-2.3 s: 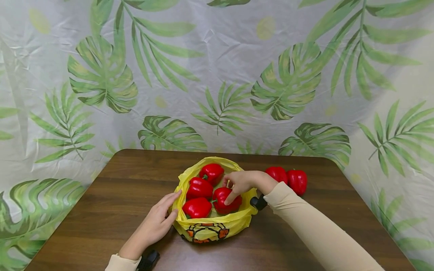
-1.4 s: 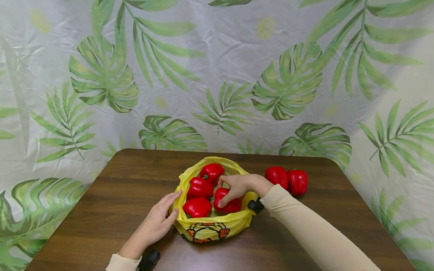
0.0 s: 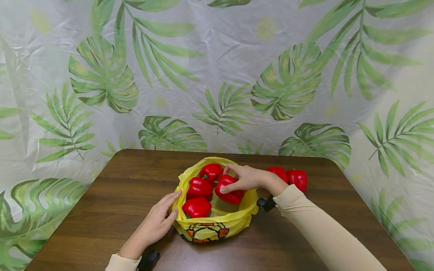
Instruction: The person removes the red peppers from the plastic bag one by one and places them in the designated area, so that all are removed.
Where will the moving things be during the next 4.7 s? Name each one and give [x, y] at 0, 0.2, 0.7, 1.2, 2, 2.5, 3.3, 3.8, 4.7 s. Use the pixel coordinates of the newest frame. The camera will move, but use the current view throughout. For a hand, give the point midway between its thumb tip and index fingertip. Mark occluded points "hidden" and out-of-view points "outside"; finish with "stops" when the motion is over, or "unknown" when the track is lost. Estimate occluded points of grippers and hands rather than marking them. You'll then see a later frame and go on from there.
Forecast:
red bell pepper: [230, 190] [232, 187] [247, 181] [265, 169] [299, 162] [321, 170] [321, 187] stops
right hand: [227, 183] [231, 180] [246, 172] [264, 160] [300, 153] [324, 161] [322, 178] stops

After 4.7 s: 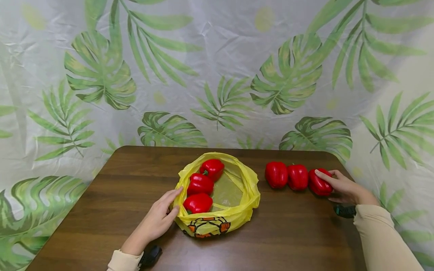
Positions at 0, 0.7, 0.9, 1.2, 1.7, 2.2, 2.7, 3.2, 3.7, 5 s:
right hand: [324, 173] [324, 173] [325, 173] [325, 174] [325, 161] [307, 152] [287, 151] [265, 155] [245, 157] [203, 189]

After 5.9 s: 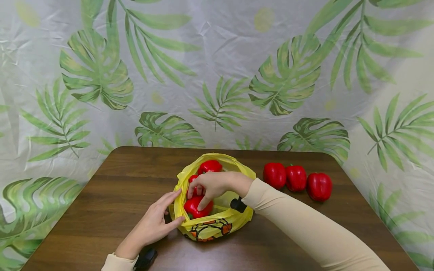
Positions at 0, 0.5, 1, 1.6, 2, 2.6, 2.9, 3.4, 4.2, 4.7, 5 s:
red bell pepper: [198, 207] [199, 207] [199, 207] [204, 207] [206, 206] [208, 206] [207, 205] [206, 201] [220, 187] [232, 183] [245, 180]
right hand: [198, 203] [198, 205] [200, 208] [203, 205] [203, 205] [203, 206] [202, 202] [203, 195] [219, 178] [234, 173] [245, 170]

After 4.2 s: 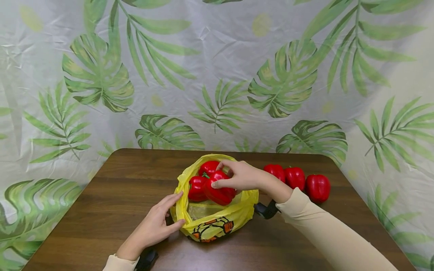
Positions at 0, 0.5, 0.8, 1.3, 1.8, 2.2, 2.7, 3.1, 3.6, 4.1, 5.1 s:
red bell pepper: [220, 188] [232, 185] [244, 181] [261, 182] [275, 187] [281, 194] [283, 202] [284, 205] [284, 206] [283, 206] [279, 202]
right hand: [219, 179] [233, 175] [244, 171] [261, 172] [276, 180] [282, 185] [284, 193] [285, 196] [284, 196] [284, 195] [289, 184]

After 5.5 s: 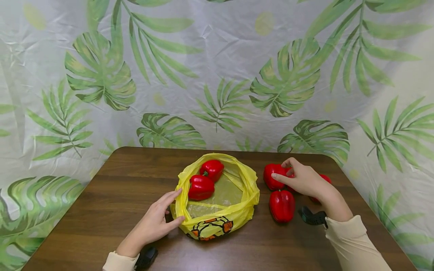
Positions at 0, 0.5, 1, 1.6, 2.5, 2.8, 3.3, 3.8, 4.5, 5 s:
right hand: [279, 171] [257, 165] [235, 167] [220, 170] [205, 175] [202, 178] [202, 181] [205, 183] [198, 187] [200, 188]

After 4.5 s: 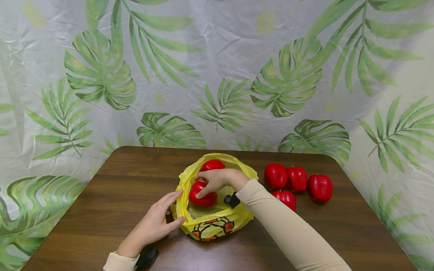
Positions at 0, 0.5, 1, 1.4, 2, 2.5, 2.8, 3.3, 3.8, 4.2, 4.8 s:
red bell pepper: [203, 194] [204, 193] [211, 186] [220, 180] [237, 175] [248, 172] [256, 175] [273, 180] [295, 184] [304, 189] [310, 196]
right hand: [198, 187] [200, 187] [207, 180] [217, 174] [236, 167] [248, 163] [257, 167] [275, 171] [295, 174] [305, 178] [312, 186]

